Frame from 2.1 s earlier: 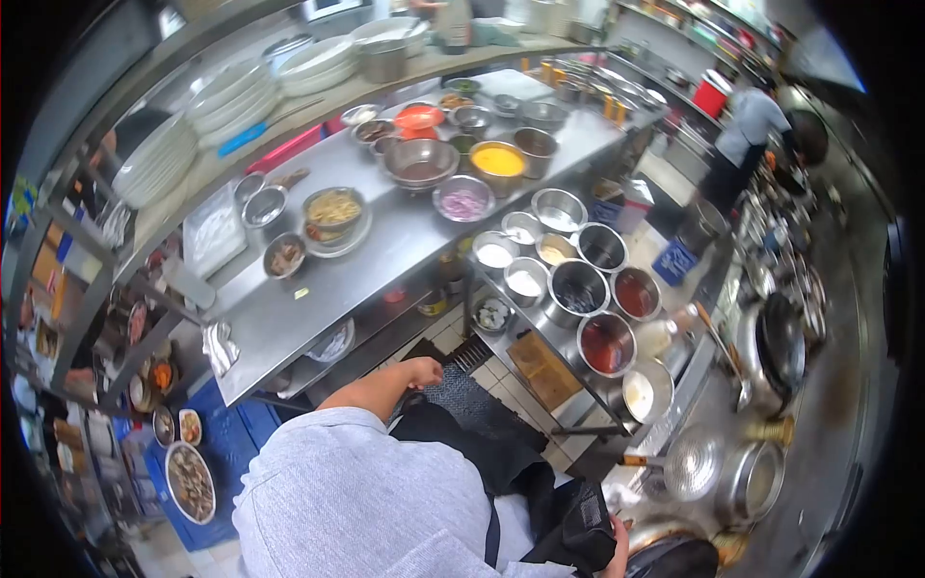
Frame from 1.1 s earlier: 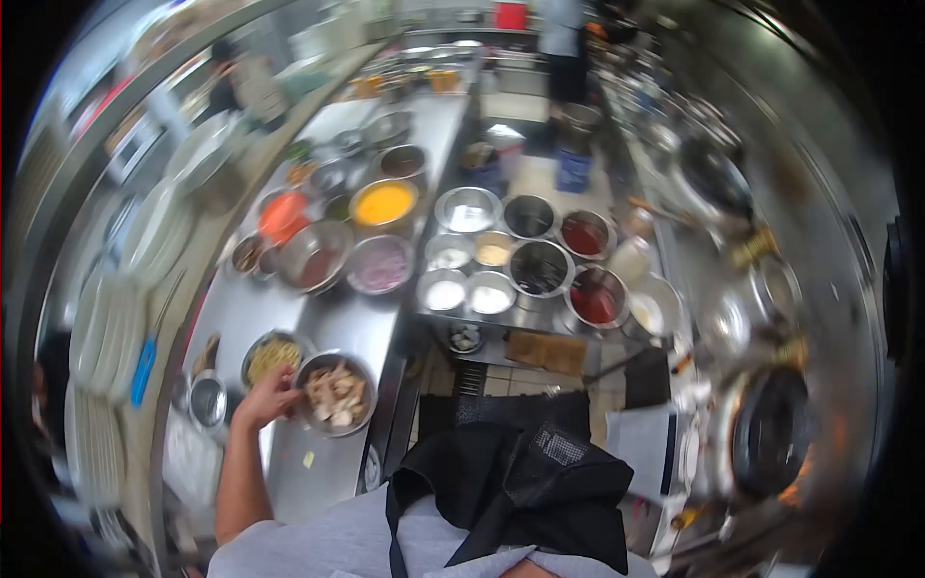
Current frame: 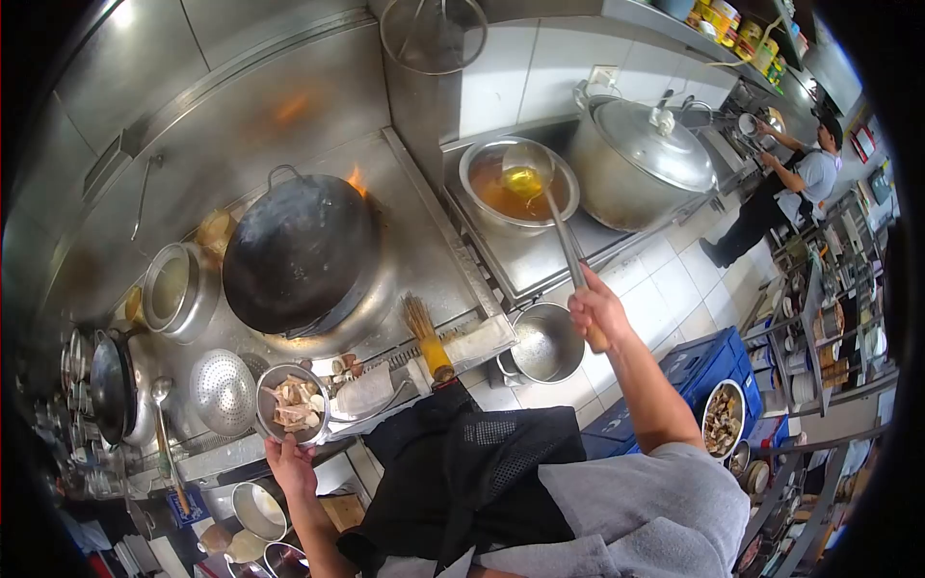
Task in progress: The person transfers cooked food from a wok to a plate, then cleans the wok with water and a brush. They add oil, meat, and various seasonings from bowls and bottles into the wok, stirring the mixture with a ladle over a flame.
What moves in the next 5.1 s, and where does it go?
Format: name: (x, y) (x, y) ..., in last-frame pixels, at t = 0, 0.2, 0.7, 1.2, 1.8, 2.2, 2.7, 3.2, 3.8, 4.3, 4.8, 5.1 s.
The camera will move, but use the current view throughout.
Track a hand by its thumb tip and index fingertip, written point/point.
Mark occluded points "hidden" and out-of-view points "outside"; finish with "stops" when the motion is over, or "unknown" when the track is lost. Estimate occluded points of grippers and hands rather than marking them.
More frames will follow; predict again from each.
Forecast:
small steel bowl: (292, 403) (281, 414) (242, 403) (251, 492) outside outside outside outside (262, 470) (261, 442) (222, 354) (193, 278)
long steel ladle with wooden grip: (554, 217) (529, 182) (356, 263) (346, 285) outside outside outside outside (316, 292) (322, 273) (328, 289) (374, 297)
left hand: (289, 435)/(282, 433) (276, 437)/(270, 441) (233, 433)/(233, 432) (262, 517)/(262, 516) outside outside outside outside (269, 497)/(266, 499) (264, 463)/(263, 464) (243, 370)/(240, 368) (209, 292)/(208, 281)
right hand: (577, 292)/(578, 265) (564, 286)/(565, 252) (436, 349)/(423, 304) (434, 345)/(416, 319) outside outside outside outside (395, 332)/(363, 294) (399, 319)/(363, 286) (417, 342)/(381, 307) (475, 383)/(445, 337)

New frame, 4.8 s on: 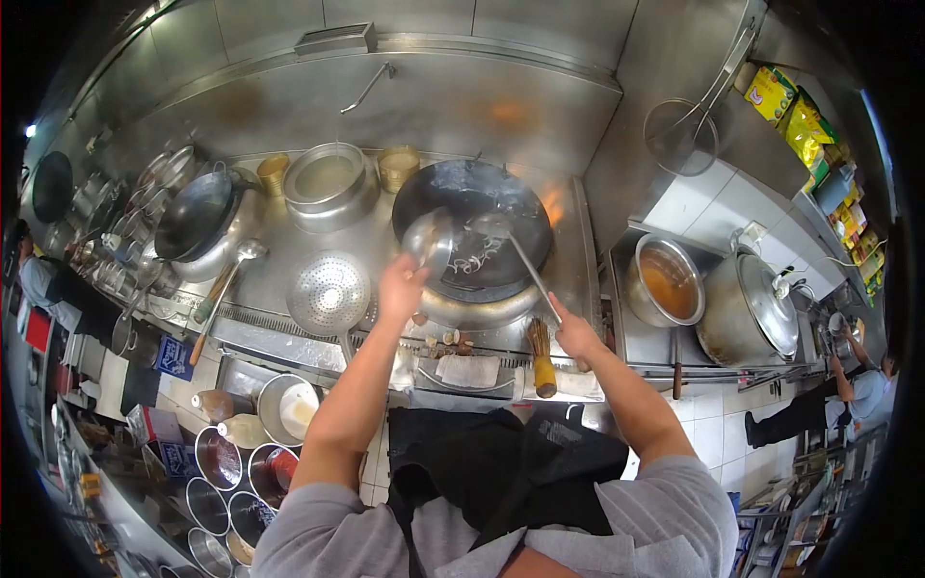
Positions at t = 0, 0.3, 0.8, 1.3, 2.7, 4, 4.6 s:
small steel bowl: (428, 243) (445, 174) (431, 232) (342, 354) (411, 393) outside outside
long steel ladle with wooden grip: (523, 260) (563, 285) (573, 281) (561, 208) (555, 241) (334, 515) (448, 358)
left hand: (422, 269)/(418, 266) (437, 194)/(441, 187) (432, 258)/(420, 261) (360, 392)/(353, 393) (429, 431)/(425, 432) outside (354, 468)/(357, 462)
right hand: (564, 338)/(555, 297) (595, 386)/(598, 340) (609, 352)/(604, 312) (588, 312)/(588, 264) (578, 302)/(577, 267) (401, 515)/(365, 491) (553, 441)/(526, 400)

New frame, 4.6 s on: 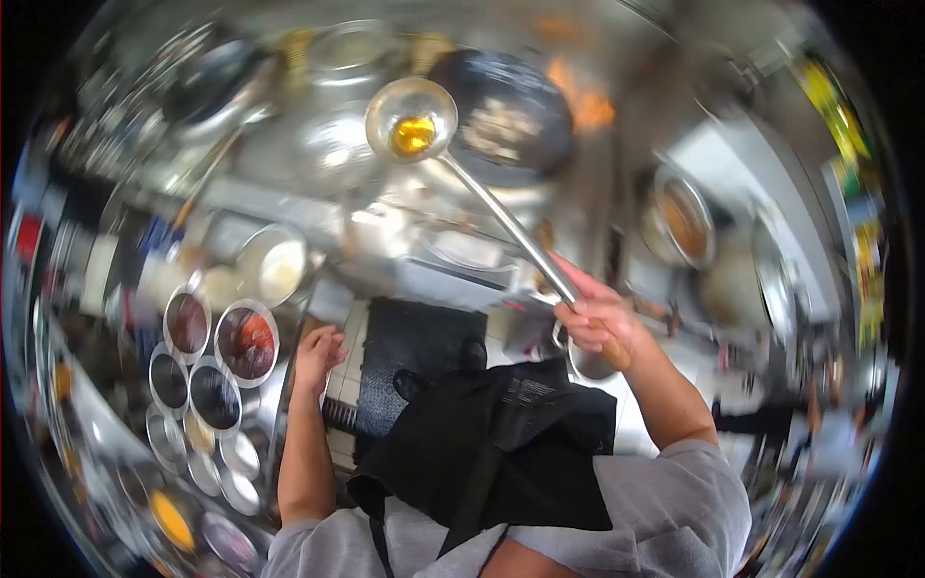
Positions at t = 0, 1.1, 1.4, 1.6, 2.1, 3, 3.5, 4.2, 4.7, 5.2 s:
long steel ladle with wooden grip: (474, 185) (654, 329) (627, 378) (613, 375) (644, 386) (664, 123) (533, 175) (174, 308) (147, 320) (158, 374)
small metal spoon: (224, 483) (224, 483) (224, 483) (224, 483) (224, 483) (224, 483) (224, 483) (214, 481) (224, 503) (247, 465)
left hand: (330, 333)/(335, 328) (505, 365)/(504, 363) (506, 366)/(505, 364) (516, 366)/(515, 363) (470, 358)/(471, 356) (408, 409)/(414, 397) (287, 419)/(290, 404) (199, 508)/(203, 504) (212, 533)/(215, 527) (228, 495)/(231, 490)
right hand: (581, 303)/(551, 257) (633, 416)/(648, 390) (612, 430)/(627, 409) (604, 402)/(612, 386) (648, 425)/(645, 414) (649, 198)/(666, 157) (536, 277)/(539, 244) (277, 338)/(260, 315) (233, 337)/(216, 318) (222, 387)/(211, 366)

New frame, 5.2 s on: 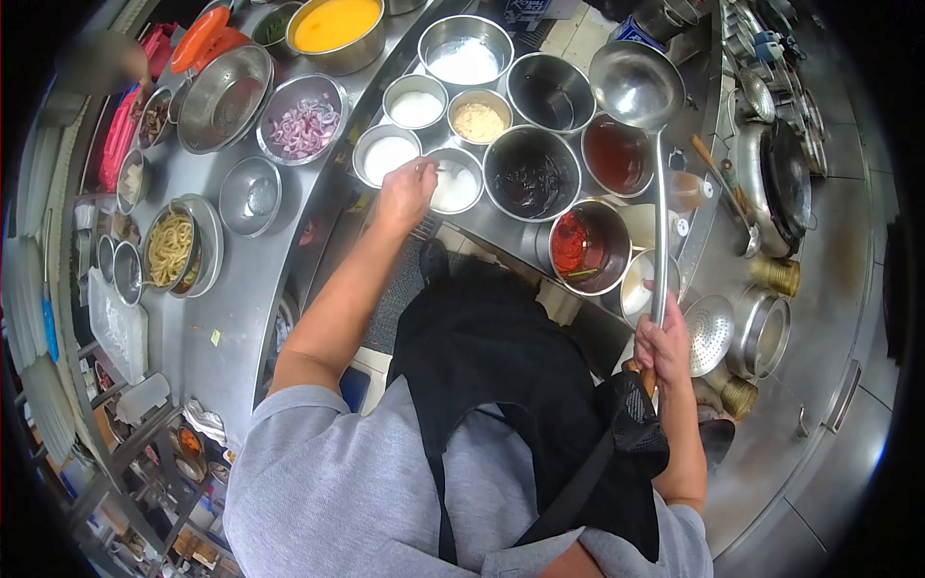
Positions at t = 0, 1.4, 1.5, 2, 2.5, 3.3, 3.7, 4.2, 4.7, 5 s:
long steel ladle with wooden grip: (661, 188) (602, 216) (610, 212) (609, 203) (596, 205) (640, 202) (628, 212) (598, 219) (569, 220) (600, 228)
small metal spoon: (442, 172) (413, 101) (414, 101) (397, 102) (387, 108) (458, 114) (452, 102) (399, 128) stops
left hand: (429, 161)/(432, 162) (399, 89)/(399, 88) (395, 89)/(397, 91) (341, 102)/(357, 101) (323, 113)/(339, 111) (435, 95)/(443, 102) (398, 89)/(413, 94) (393, 168)/(374, 156) (447, 190)/(447, 175) (466, 168)/(472, 161)
right hand: (643, 318)/(648, 281) (638, 350)/(636, 295) (641, 347)/(643, 294) (644, 340)/(643, 283) (641, 341)/(637, 279) (659, 344)/(661, 287) (649, 345)/(653, 286) (636, 343)/(636, 284) (605, 342)/(607, 281) (630, 375)/(631, 314)

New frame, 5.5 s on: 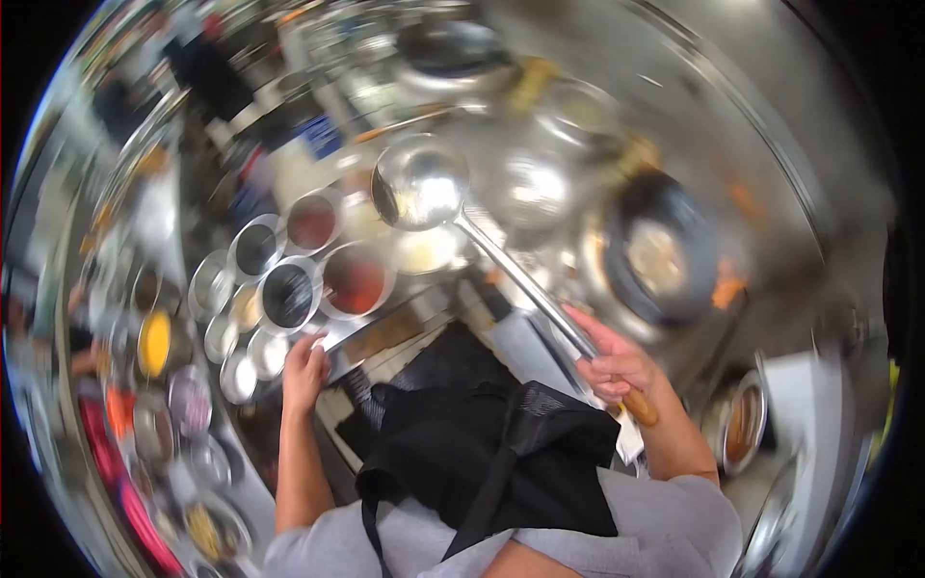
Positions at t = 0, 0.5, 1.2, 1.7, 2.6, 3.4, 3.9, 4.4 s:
long steel ladle with wooden grip: (491, 249) (716, 291) (688, 285) (685, 268) (709, 291) (311, 249) (248, 275) (210, 264)
left hand: (322, 339)/(328, 333) (603, 304)/(605, 298) (642, 319)/(642, 316) (657, 289)/(654, 287) (692, 430)/(710, 428) outside (205, 476)/(203, 451) (215, 420)/(215, 395)
right hand: (594, 360)/(565, 310) (701, 328)/(713, 306) (694, 332)/(692, 313) (692, 336)/(698, 302) (690, 373)/(709, 344) (391, 314)/(375, 280) (295, 290)/(267, 266) (252, 315)/(249, 271)

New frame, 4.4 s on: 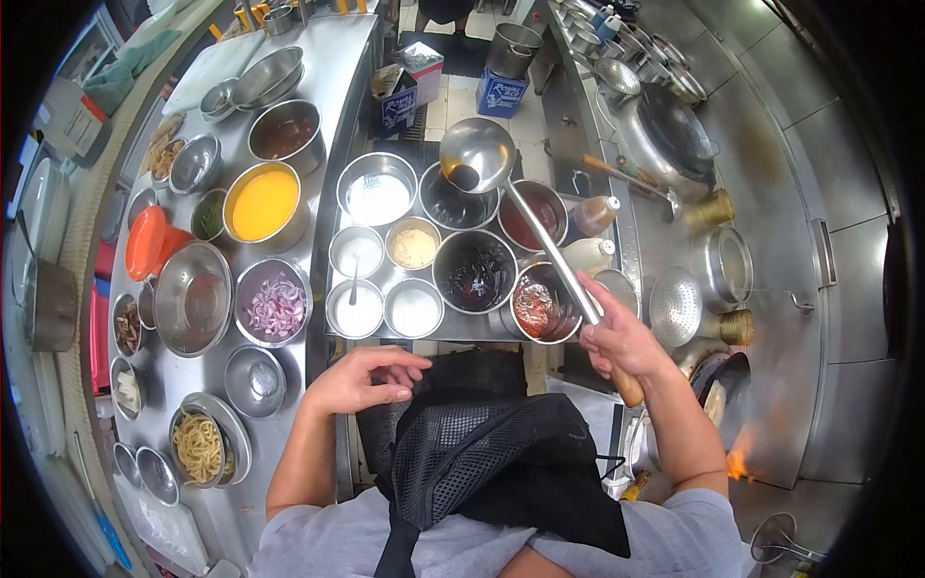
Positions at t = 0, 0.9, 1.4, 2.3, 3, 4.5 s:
long steel ladle with wooden grip: (529, 220) (753, 368) (735, 455) (719, 440) (728, 467) (731, 454)
pale yellow squeeze bottle: (590, 256) (590, 256) (590, 256) (598, 249) (739, 349) hidden
left hand: (407, 394)/(425, 363) (583, 430)/(592, 408) (676, 416)/(682, 403) (619, 275)/(608, 238) (736, 359)/(757, 345) (636, 253)/(629, 207)
right hand: (585, 333)/(579, 273) (731, 462)/(737, 423) (706, 487)/(722, 475) (683, 473)/(706, 462) (696, 495)/(706, 487) (711, 464)/(723, 458)

